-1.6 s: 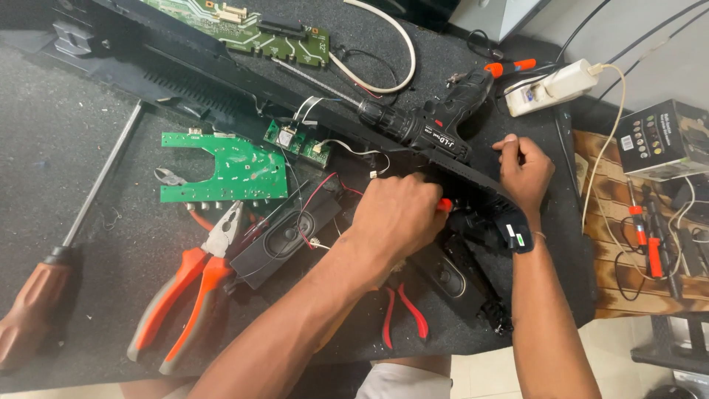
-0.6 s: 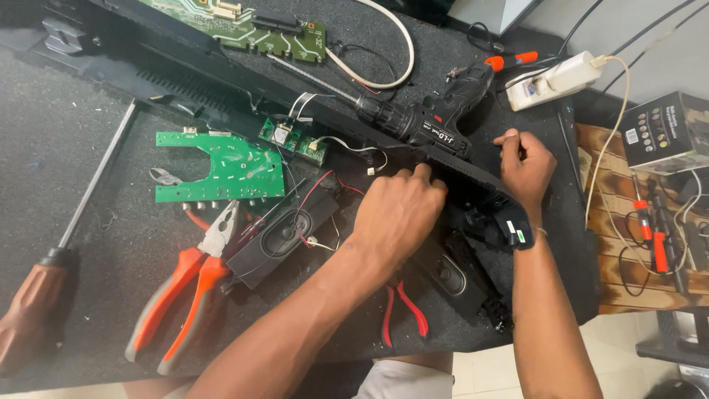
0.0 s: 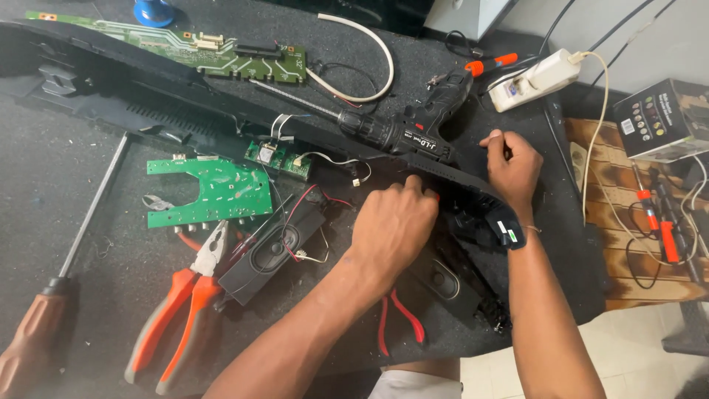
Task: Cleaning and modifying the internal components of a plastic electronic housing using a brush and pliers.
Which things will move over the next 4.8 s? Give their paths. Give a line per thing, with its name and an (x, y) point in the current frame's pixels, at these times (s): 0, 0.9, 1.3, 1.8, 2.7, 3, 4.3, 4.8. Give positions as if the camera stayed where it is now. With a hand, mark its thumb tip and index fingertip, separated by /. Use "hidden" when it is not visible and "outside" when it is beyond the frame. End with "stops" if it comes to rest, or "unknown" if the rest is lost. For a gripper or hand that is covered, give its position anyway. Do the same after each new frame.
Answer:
red-handled cutting pliers: (431, 196) (433, 208) (428, 203) (428, 213) (437, 230) (433, 224) (438, 231) (440, 227)
left hand: (419, 208)/(418, 206) (421, 220)/(416, 211) (417, 218)/(415, 203) (423, 225)/(416, 210) (434, 243)/(424, 229) (433, 238)/(421, 222) (436, 244)/(426, 227) (439, 242)/(429, 229)

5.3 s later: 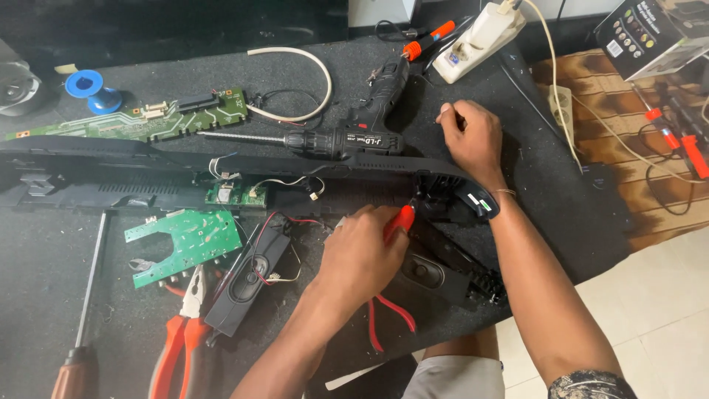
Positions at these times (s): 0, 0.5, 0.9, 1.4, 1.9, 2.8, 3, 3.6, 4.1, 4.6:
red-handled cutting pliers: (403, 219) (395, 212) (387, 198) (396, 194) (393, 189) (390, 193) stops
left hand: (401, 235)/(396, 219) (391, 224)/(388, 212) (382, 208)/(378, 199) (392, 205)/(388, 195) (389, 199)/(383, 193) (384, 202)/(380, 192) (382, 198)/(378, 190) (379, 198)/(378, 194) stops

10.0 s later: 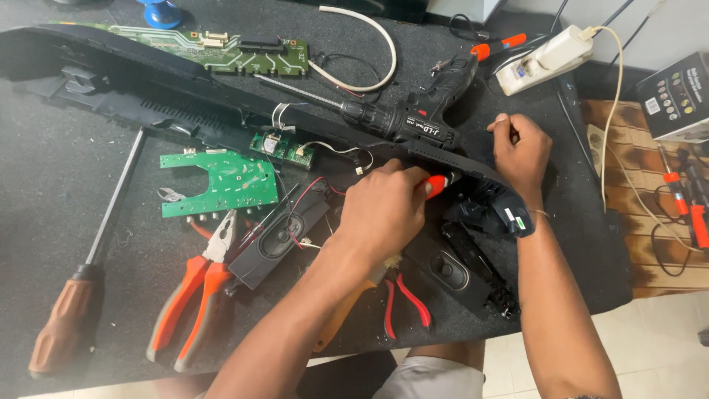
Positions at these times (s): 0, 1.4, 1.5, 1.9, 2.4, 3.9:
left hand: (423, 189)/(422, 186) (431, 193)/(428, 191) stops

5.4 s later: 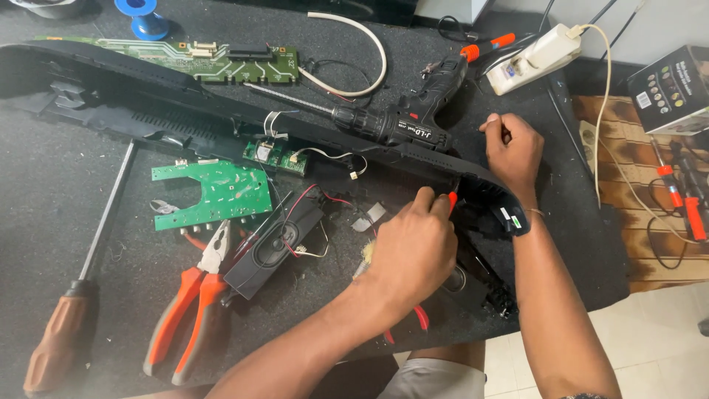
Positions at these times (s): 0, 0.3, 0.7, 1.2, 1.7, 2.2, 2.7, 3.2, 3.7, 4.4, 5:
red-handled cutting pliers: (452, 201) (461, 215) (460, 221) (461, 216) (454, 214) (453, 210) (439, 196) (434, 193) (432, 194) (411, 192) (412, 183)
left hand: (443, 230)/(441, 204) (465, 242)/(455, 209) (469, 241)/(456, 213) (465, 239)/(454, 211) (457, 234)/(448, 209) (455, 230)/(446, 204) (435, 214)/(434, 191) (433, 201)/(430, 188) (430, 206)/(428, 191) (412, 205)/(409, 188) (406, 199)/(406, 181)

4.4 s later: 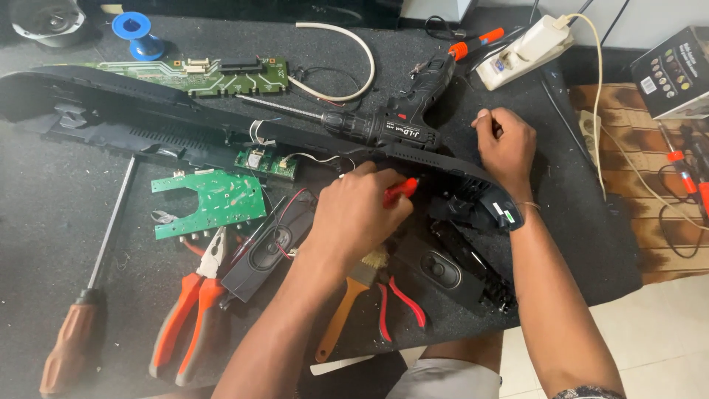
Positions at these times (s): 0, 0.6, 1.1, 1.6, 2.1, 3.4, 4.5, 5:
red-handled cutting pliers: (401, 191) (402, 182) (403, 176) (402, 174) (403, 174) (411, 201) (420, 209) (413, 211)
left hand: (402, 203)/(400, 187) (396, 197)/(396, 180) (399, 183)/(400, 169) (398, 180)/(398, 169) (399, 181)/(399, 167) (408, 208)/(406, 202) (412, 214)/(410, 207) (408, 215)/(407, 207)
right hand: (486, 111)/(477, 129) (486, 112)/(477, 128) (498, 128)/(488, 124) (424, 379)/(414, 378) (385, 383)/(395, 379) (516, 208)/(505, 192) stops

